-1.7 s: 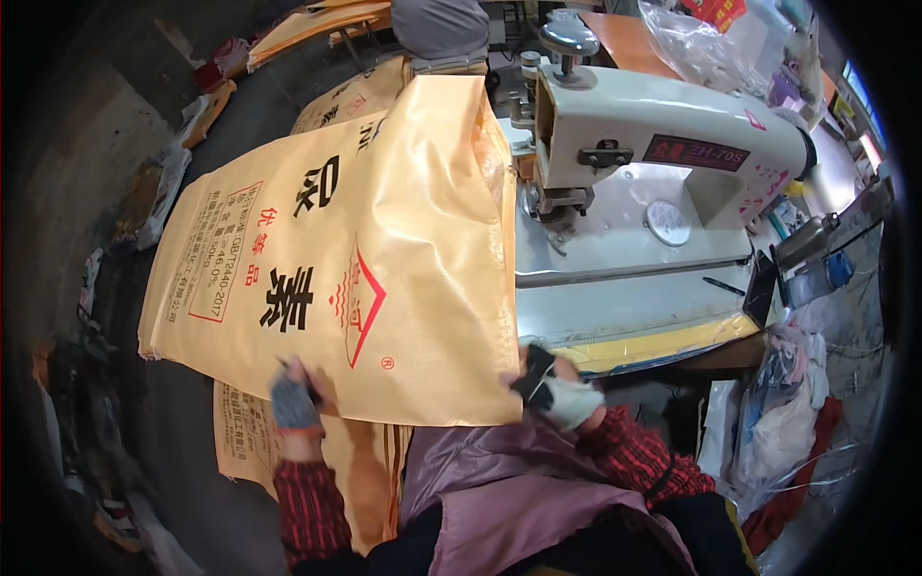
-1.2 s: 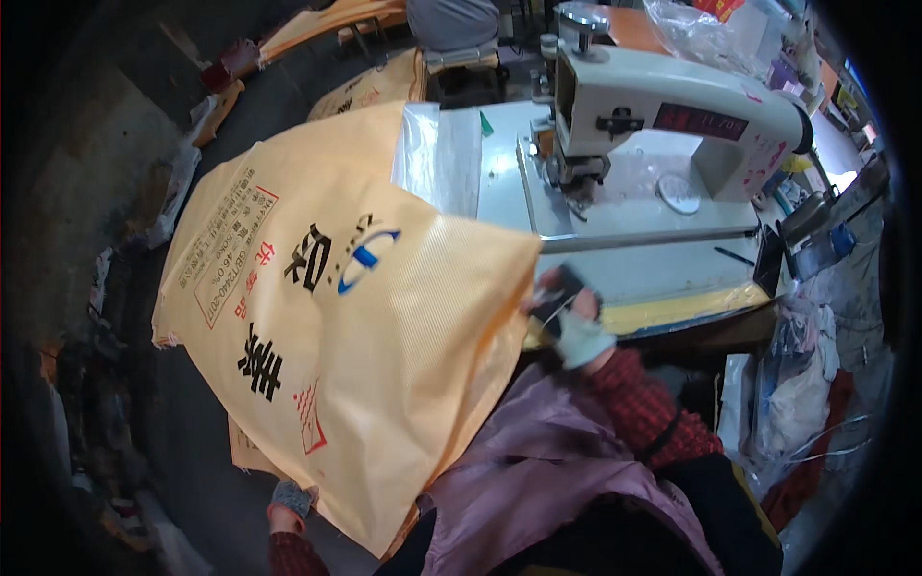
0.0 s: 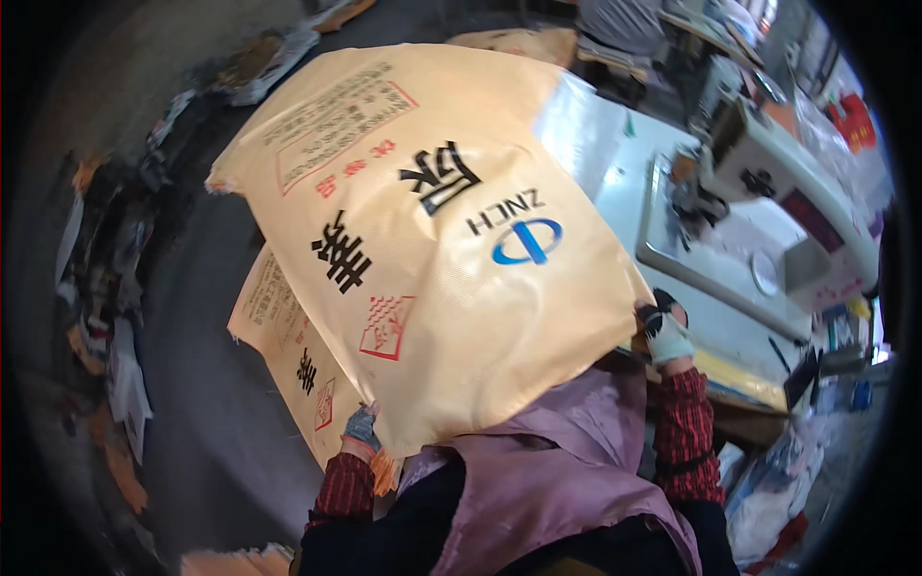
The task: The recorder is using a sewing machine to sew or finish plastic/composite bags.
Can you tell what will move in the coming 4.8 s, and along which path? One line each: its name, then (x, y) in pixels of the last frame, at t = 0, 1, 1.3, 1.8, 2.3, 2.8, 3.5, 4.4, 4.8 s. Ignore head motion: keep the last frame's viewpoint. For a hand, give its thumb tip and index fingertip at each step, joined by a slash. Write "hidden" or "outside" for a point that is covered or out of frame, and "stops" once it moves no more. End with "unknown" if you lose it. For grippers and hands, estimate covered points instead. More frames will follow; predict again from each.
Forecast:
yellow woven urea bag: (425, 245) (336, 346) (332, 341) (327, 321) (337, 245) stops
yellow woven urea bag: (487, 84) (487, 84) (487, 84) (487, 84) (487, 84) (426, 147) (401, 138) (412, 174) (403, 178)
left hand: (364, 397)/(373, 394) (339, 474)/(332, 485) (345, 478)/(330, 487) (439, 382)/(434, 355) (543, 169)/(530, 160) (553, 168)/(539, 156) (452, 111)/(450, 122) (307, 206)/(312, 201) (313, 241)/(311, 231)
right hand: (641, 301)/(644, 296) (489, 326)/(493, 326) (503, 313)/(498, 314) (472, 316)/(479, 314) (484, 358)/(483, 356) (578, 171)/(575, 169) (549, 178)/(550, 183) (629, 173)/(646, 165) (581, 165)/(576, 155)

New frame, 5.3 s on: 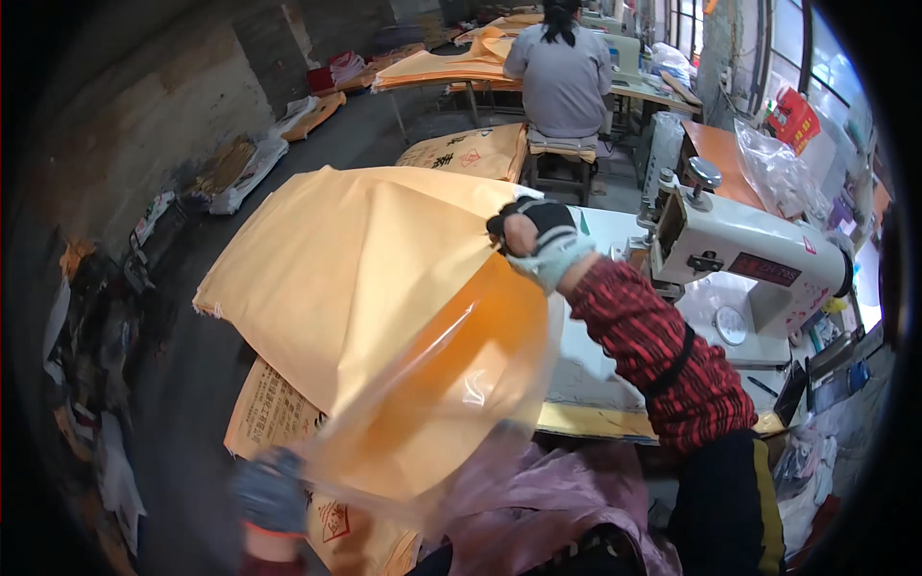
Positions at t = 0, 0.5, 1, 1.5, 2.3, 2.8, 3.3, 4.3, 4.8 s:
yellow woven urea bag: (389, 310) (397, 339) (387, 344) (363, 339) (393, 350) (403, 299) (422, 332) (437, 324) (445, 328)
left hand: (288, 462)/(287, 445) (279, 427)/(270, 409) (262, 417)/(265, 404) (215, 479)/(220, 455) (222, 443)/(234, 445) (563, 209)/(550, 208) (614, 285)/(605, 283) (543, 423)/(539, 404) (559, 482)/(544, 463)
right hand: (507, 236)/(506, 229) (544, 415)/(538, 409) (550, 419)/(539, 408) (518, 407)/(503, 397) (559, 426)/(550, 415) (582, 482)/(569, 482) (603, 495)/(601, 487) (591, 362)/(589, 384) (607, 392)/(618, 362)

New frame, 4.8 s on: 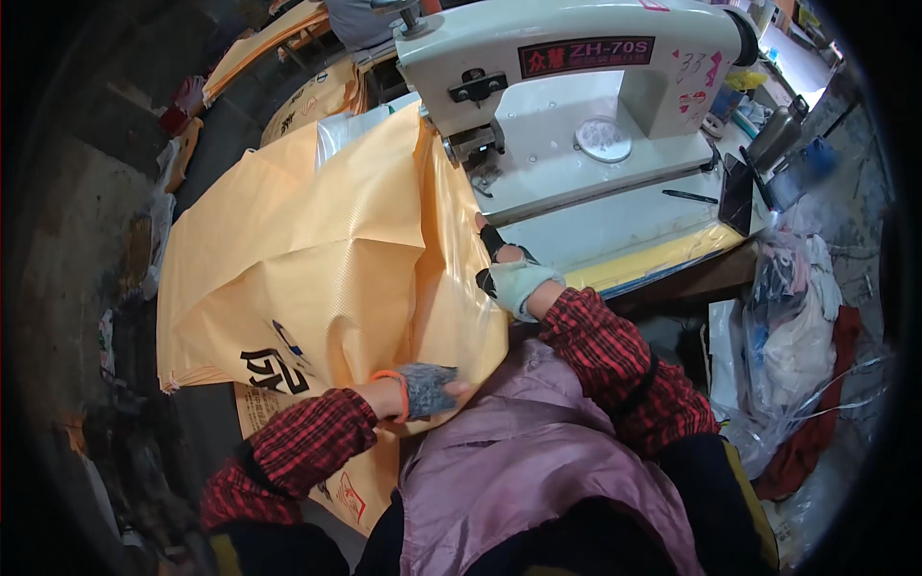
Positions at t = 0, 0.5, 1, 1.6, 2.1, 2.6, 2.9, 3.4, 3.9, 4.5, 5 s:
yellow woven urea bag: (346, 281) (337, 265) (338, 268) (344, 286) (356, 203) (318, 207) (337, 238) (333, 235) (338, 183) (330, 223) (331, 240)
left hand: (460, 398)/(447, 380) (478, 380)/(474, 354) (466, 403)/(468, 392) (448, 455)/(447, 446) (354, 384)/(363, 367) (445, 378)/(437, 373) (504, 397)/(497, 396) (515, 379)/(513, 376) (452, 323)/(465, 316) (462, 225)/(463, 214) (425, 312)/(418, 274)
right hand: (476, 278)/(481, 238) (484, 292)/(473, 244) (481, 303)/(476, 262) (488, 310)/(481, 283) (460, 276)/(468, 233) (468, 297)/(474, 242) (470, 224)/(473, 235) (468, 254)/(473, 235) (476, 300)/(479, 275) (483, 304)/(485, 288) (475, 319)/(486, 295)

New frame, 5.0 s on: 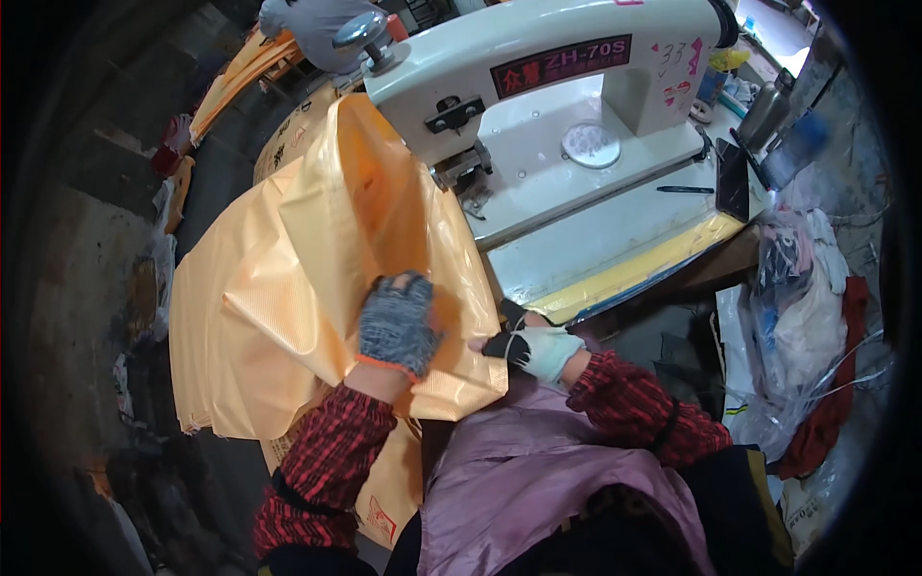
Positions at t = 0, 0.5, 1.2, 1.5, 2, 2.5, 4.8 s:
yellow woven urea bag: (331, 281) (307, 302) (307, 260) (285, 235) (208, 220) (73, 397) (236, 386)
left hand: (432, 341)/(421, 304) (459, 349)/(445, 324) (536, 413)/(510, 390) (500, 377)/(498, 367) (417, 236)/(418, 224) (363, 384)/(362, 367) (245, 449)/(243, 436)
right hand: (481, 344)/(491, 316) (507, 383)/(503, 368) (492, 316)/(486, 311) (479, 316)/(482, 312) (457, 257)/(461, 264) (443, 339)/(434, 312) (543, 256)/(529, 251)

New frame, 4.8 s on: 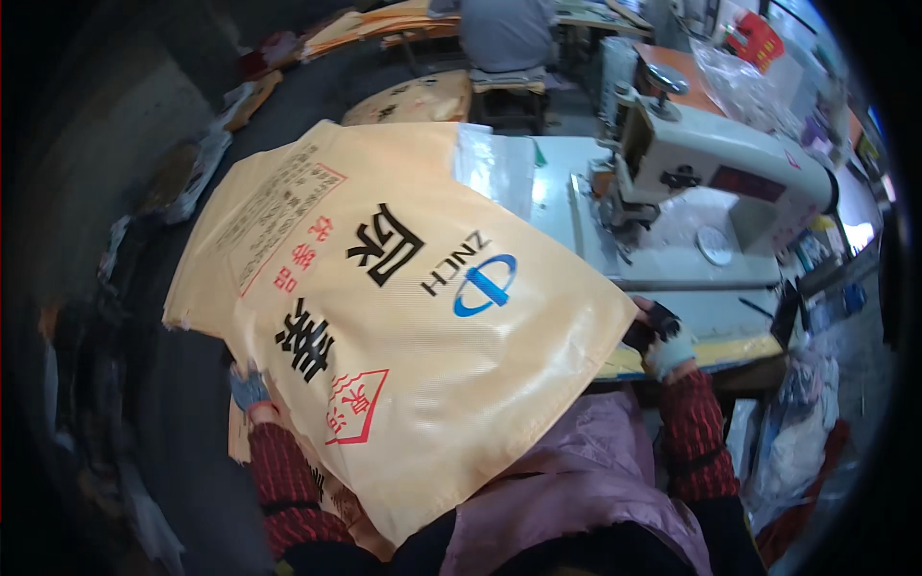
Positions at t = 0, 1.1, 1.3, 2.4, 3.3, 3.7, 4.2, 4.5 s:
yellow woven urea bag: (403, 310) (289, 453) (295, 452) (300, 379) stops
yellow woven urea bag: (411, 147) (411, 147) (411, 147) (411, 147) (353, 218) (386, 233) (394, 272) (403, 251)
left hand: (246, 372)/(248, 357) outside outside (343, 328)/(328, 309) (393, 240)/(395, 248) (386, 273)/(383, 294) (297, 379)/(291, 382) (304, 399)/(308, 404)
right hand: (651, 319)/(638, 310) (419, 394)/(432, 395) (449, 398)/(462, 396) (468, 400)/(472, 396) (474, 246)/(475, 243) (517, 312)/(518, 293) (530, 304)/(512, 280) (539, 227)/(535, 210)

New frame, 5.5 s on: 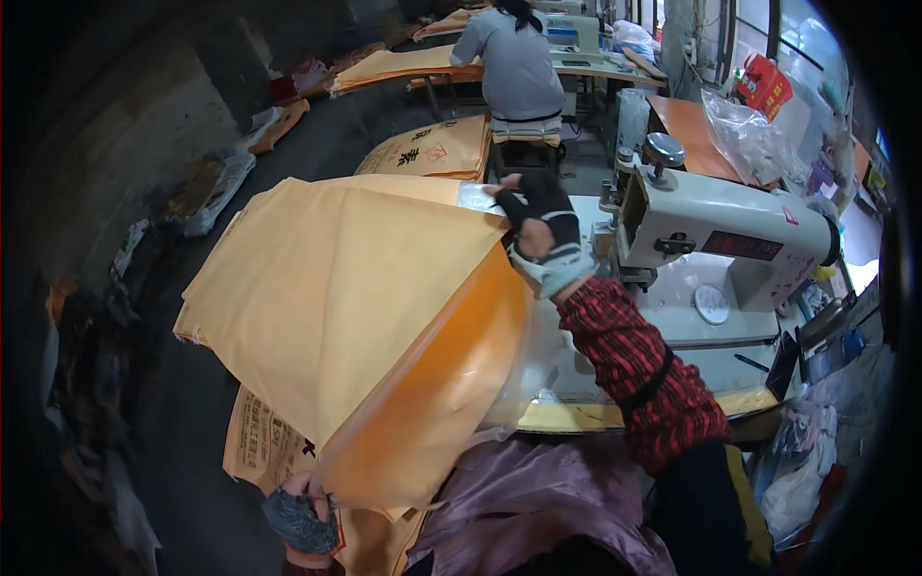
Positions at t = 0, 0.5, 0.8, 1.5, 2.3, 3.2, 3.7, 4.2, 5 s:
yellow woven urea bag: (360, 310) (343, 339) (337, 357) (291, 409) (353, 395) (443, 330) (461, 297) (462, 332) (484, 338)
left hand: (313, 478)/(310, 479) (438, 452)/(428, 435) (298, 431)/(298, 414) (238, 509)/(248, 489) (212, 475)/(224, 472) (568, 259)/(551, 253) (538, 278)/(530, 269) (457, 493)/(453, 487) (575, 479)/(589, 461)
right hand: (511, 219)/(504, 202) (506, 315)/(500, 303) (526, 429)/(519, 423) (530, 421)/(518, 412) (559, 427)/(549, 419) (599, 486)/(598, 466) (603, 440)/(605, 403) (582, 371)/(581, 357) (587, 412)/(587, 390)

